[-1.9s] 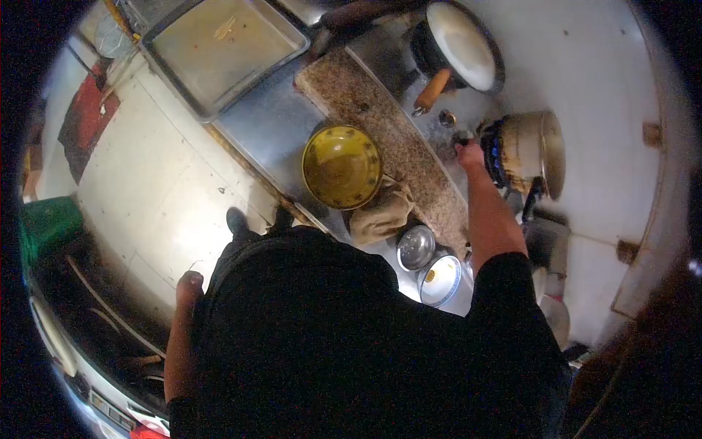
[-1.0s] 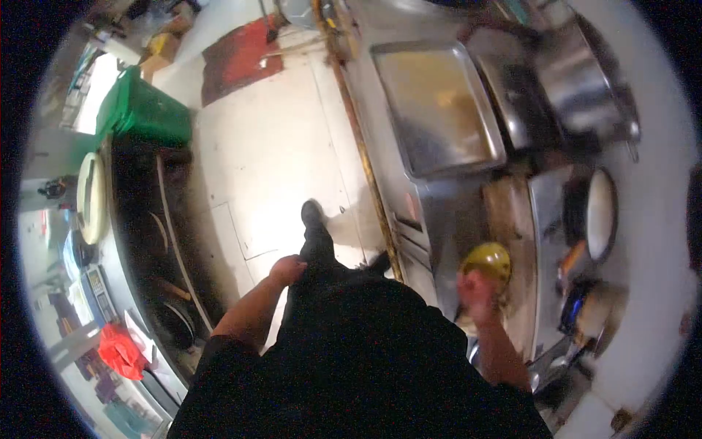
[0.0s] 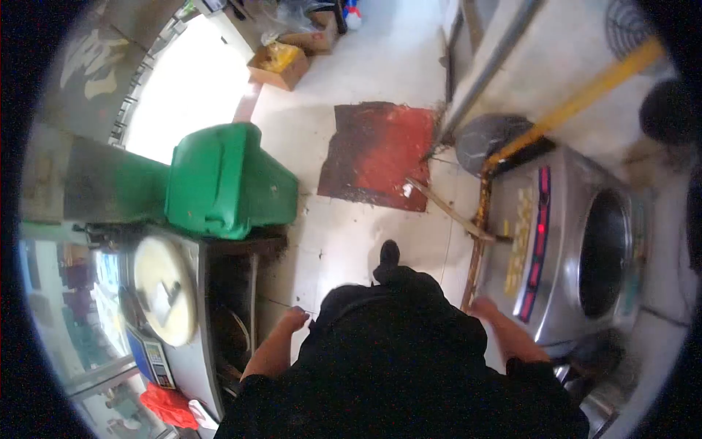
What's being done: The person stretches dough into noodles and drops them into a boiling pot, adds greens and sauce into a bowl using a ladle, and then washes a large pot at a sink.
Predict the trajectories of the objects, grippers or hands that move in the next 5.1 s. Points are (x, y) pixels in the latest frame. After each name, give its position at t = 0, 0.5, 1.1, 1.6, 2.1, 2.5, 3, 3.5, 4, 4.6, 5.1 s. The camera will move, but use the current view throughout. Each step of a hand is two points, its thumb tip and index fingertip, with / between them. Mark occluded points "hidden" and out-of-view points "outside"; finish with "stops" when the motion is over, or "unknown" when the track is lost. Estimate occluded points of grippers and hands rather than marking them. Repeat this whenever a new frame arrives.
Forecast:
left hand: (304, 321)/(302, 320) (293, 166)/(289, 170) outside outside outside outside outside outside outside outside outside
right hand: (467, 312)/(474, 308) (416, 83)/(426, 93) outside outside outside outside outside outside outside outside outside

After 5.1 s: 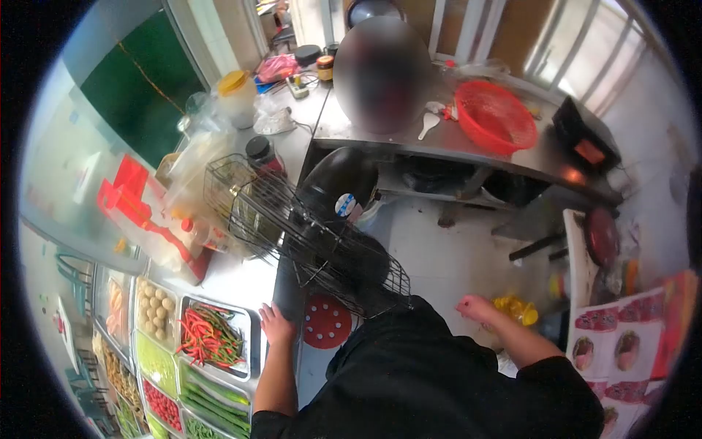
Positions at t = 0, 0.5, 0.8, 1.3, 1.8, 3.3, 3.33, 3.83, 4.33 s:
black pedestal fan: (316, 225) (358, 206) (391, 198) (416, 186) (416, 186) (383, 205) (377, 205) (345, 206) (336, 209)
right hand: (456, 308)/(461, 310) (444, 297)/(447, 290) (448, 302)/(455, 279) (448, 300)/(456, 278) (452, 305)/(460, 291) (457, 310)/(458, 308) (456, 311)/(458, 309) (459, 310)/(461, 309) (473, 280)/(472, 279)

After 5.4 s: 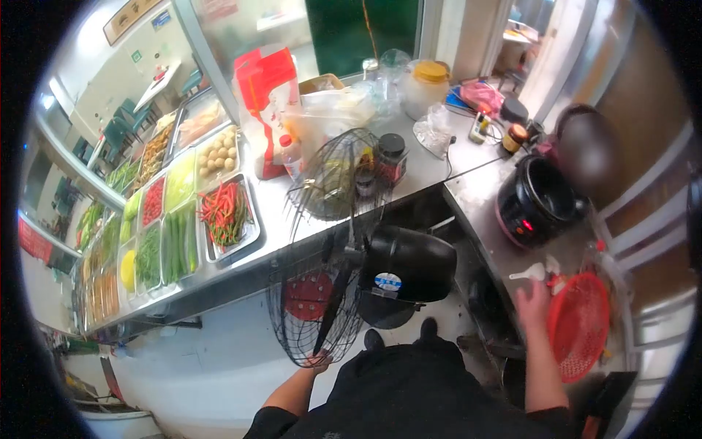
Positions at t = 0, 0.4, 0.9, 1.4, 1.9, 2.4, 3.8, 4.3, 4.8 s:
left hand: (332, 360)/(328, 355) (345, 371)/(338, 369) (367, 355)/(361, 352) (356, 370)/(350, 368) (357, 367)/(352, 365) (353, 367)/(351, 363) stops
right hand: (521, 293)/(532, 278) (548, 211)/(557, 198) (541, 208)/(548, 199) (541, 208)/(547, 201) (541, 210)/(547, 204) (544, 208)/(549, 206) stops

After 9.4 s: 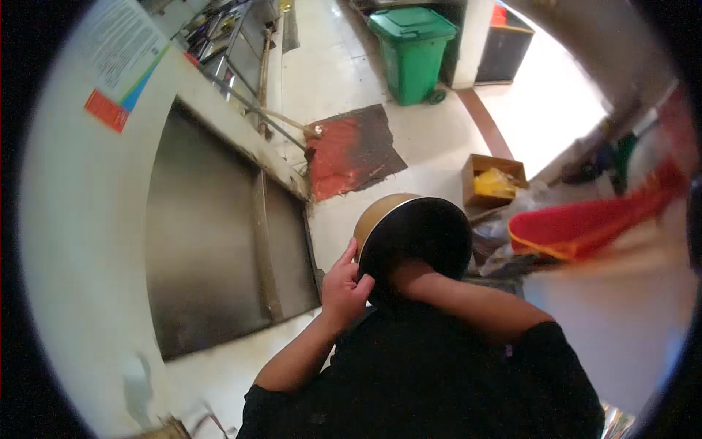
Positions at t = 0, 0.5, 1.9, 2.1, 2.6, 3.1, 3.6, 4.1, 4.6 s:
rice cooker inner pot: (412, 248) (364, 91) outside outside hidden hidden hidden hidden hidden
round stove knob: hidden hidden hidden hidden (213, 13) (203, 35) (204, 28) stops
left hand: (364, 278)/(355, 284) (314, 67)/(311, 73) outside outside (245, 14)/(245, 16) (203, 43)/(200, 45) (204, 35)/(203, 38) stops
right hand: (390, 278)/(387, 270) (349, 92)/(352, 97) outside outside outside outside outside outside outside

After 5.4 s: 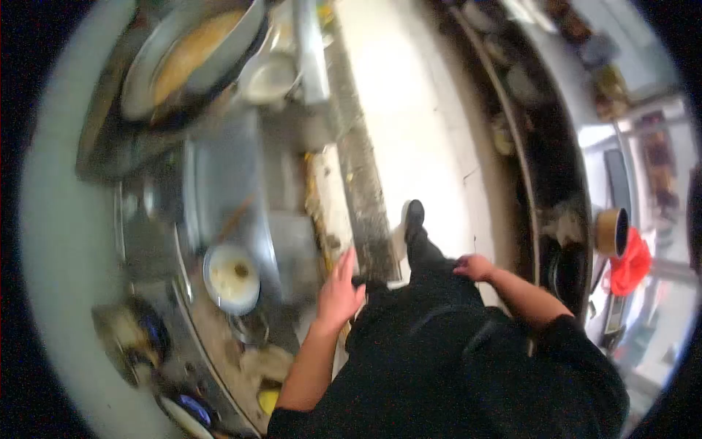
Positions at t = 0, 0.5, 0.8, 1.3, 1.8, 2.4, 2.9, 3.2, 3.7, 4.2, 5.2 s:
pale dough slab: (516, 8) (516, 8) (516, 8) (516, 8) (516, 8) (516, 8) (520, 4) (521, 6) (522, 7) (561, 17) (556, 0)
clear plastic wrap: hidden (515, 10) (515, 10) (515, 10) (515, 10) (509, 3) outside outside outside (519, 5) outside
left hand: (361, 285)/(346, 250) (400, 175)/(394, 172) (387, 99)/(373, 101) outside outside outside outside outside outside outside/(514, 2) outside
right hand: (454, 274)/(458, 264) (501, 133)/(500, 136) (488, 70)/(487, 74) (506, 10)/(504, 15) outside outside outside outside outside (576, 1)/(576, 5) outside

